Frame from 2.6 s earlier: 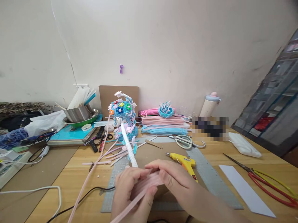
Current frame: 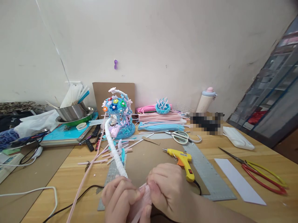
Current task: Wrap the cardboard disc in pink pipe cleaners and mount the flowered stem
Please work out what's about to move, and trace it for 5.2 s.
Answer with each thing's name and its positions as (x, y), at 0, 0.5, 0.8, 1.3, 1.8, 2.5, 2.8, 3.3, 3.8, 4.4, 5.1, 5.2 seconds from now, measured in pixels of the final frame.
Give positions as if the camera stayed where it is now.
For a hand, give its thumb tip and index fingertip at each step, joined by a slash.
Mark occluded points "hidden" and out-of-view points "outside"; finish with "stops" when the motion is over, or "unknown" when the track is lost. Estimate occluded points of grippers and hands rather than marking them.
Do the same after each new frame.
pink-wrapped cardboard disc with white stem: (142, 199) (146, 196) (148, 193) (148, 193) (147, 194) (148, 192) (149, 191) (148, 191) (148, 191) (145, 199) (145, 196) (144, 196)
left hand: (141, 200)/(143, 197) (143, 195)/(144, 197) (142, 196)/(143, 198) (140, 197)/(141, 200) (139, 199)/(141, 197) (138, 199)/(139, 195) (140, 198)/(140, 196) (138, 198)/(139, 196) (139, 199)/(140, 196) (145, 199)/(145, 195) (136, 203)/(131, 200) (136, 204)/(131, 201)
right hand: (150, 182)/(150, 195) (166, 168)/(153, 175) (168, 161)/(153, 174) (167, 161)/(156, 180) (164, 190)/(149, 175) (175, 181)/(168, 178) (185, 165)/(191, 174) (191, 154)/(194, 166) (171, 189)/(154, 163) (158, 211)/(148, 190) (172, 187)/(157, 173) (170, 191)/(154, 174)

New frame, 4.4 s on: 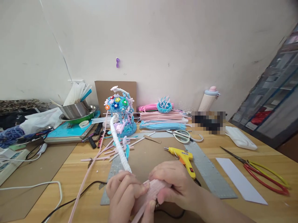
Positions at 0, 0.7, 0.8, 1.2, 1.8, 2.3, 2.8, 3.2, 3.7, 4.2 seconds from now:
pink-wrapped cardboard disc with white stem: (147, 195) (147, 191) (145, 192) (144, 191) (147, 190) (146, 181) (151, 180) (152, 179) (151, 177) (146, 175)
yellow hot glue gun: (183, 157) (183, 157) (183, 157) (183, 157) (183, 157) (183, 157) (183, 157) (185, 157) (195, 144) (202, 177)
left hand: (147, 195)/(147, 191) (138, 198)/(133, 196) (138, 199)/(133, 196) (134, 195)/(133, 191) (147, 194)/(143, 192) (142, 189)/(132, 168) (152, 184)/(162, 184) (140, 179)/(150, 177) (141, 176)/(148, 172) (137, 165)/(142, 154)
right hand: (160, 206)/(150, 186) (174, 184)/(158, 170) (171, 188)/(156, 171) (166, 193)/(151, 174) (165, 180)/(153, 176) (168, 164)/(160, 163) (169, 174)/(158, 166) (183, 157)/(194, 167) (193, 154)/(189, 153) (195, 186)/(186, 184)

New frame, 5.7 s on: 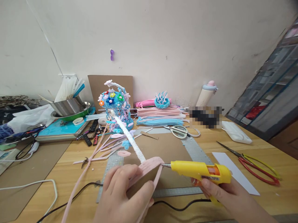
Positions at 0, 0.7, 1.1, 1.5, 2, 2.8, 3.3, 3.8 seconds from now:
pink-wrapped cardboard disc with white stem: hidden (143, 177) (143, 177) (143, 177) (144, 177) (144, 178) (144, 179) (143, 183)
yellow hot glue gun: (203, 173) (201, 173) (201, 173) (201, 174) (200, 177) (198, 181) hidden hidden
right hand: (196, 175)/(193, 178) (194, 176)/(196, 180) (196, 176)/(196, 182) (194, 178)/(194, 181) (192, 182)/(194, 184) (193, 188)/(185, 175) unknown

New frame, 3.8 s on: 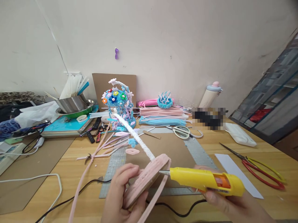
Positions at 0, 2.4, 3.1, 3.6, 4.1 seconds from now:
pink-wrapped cardboard disc with white stem: (146, 180) (152, 179) stops
left hand: (139, 189)/(139, 172) (146, 189)/(150, 175) (145, 192)/(151, 175) (150, 193)/(152, 172) (148, 192)/(152, 171)

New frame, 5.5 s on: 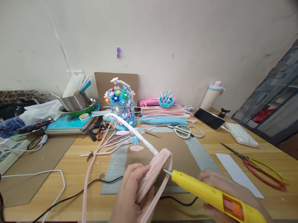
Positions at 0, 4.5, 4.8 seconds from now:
pink-wrapped cardboard disc with white stem: (153, 175) (150, 182) (151, 181)
yellow hot glue gun: (217, 198) (187, 146) (187, 146)
left hand: (147, 182)/(151, 169) (129, 197)/(136, 212) (130, 193)/(134, 208)
right hand: (201, 200)/(209, 202) (168, 174)/(159, 167) (171, 172)/(163, 167)

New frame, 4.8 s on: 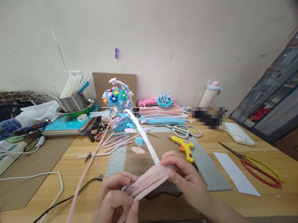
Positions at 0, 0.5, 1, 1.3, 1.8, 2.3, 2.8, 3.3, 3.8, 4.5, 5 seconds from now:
pink-wrapped cardboard disc with white stem: (149, 181) (152, 182) (153, 186) (155, 185) (156, 186) (155, 183) (151, 177) (150, 179) (152, 177) (151, 176) (154, 176)
left hand: (128, 194)/(132, 208) (132, 197)/(139, 211) (136, 198)/(142, 212) (137, 201)/(144, 214) (139, 200)/(144, 215) (142, 195)/(140, 206) unknown
right hand: (169, 172)/(161, 167) (166, 178)/(158, 171) (163, 182)/(153, 178) (167, 180)/(159, 177) (171, 181)/(163, 177) (167, 178)/(161, 178) (163, 170)/(157, 169) (160, 170)/(154, 169) (161, 172)/(155, 171) (160, 174)/(154, 172) (175, 172)/(165, 162)

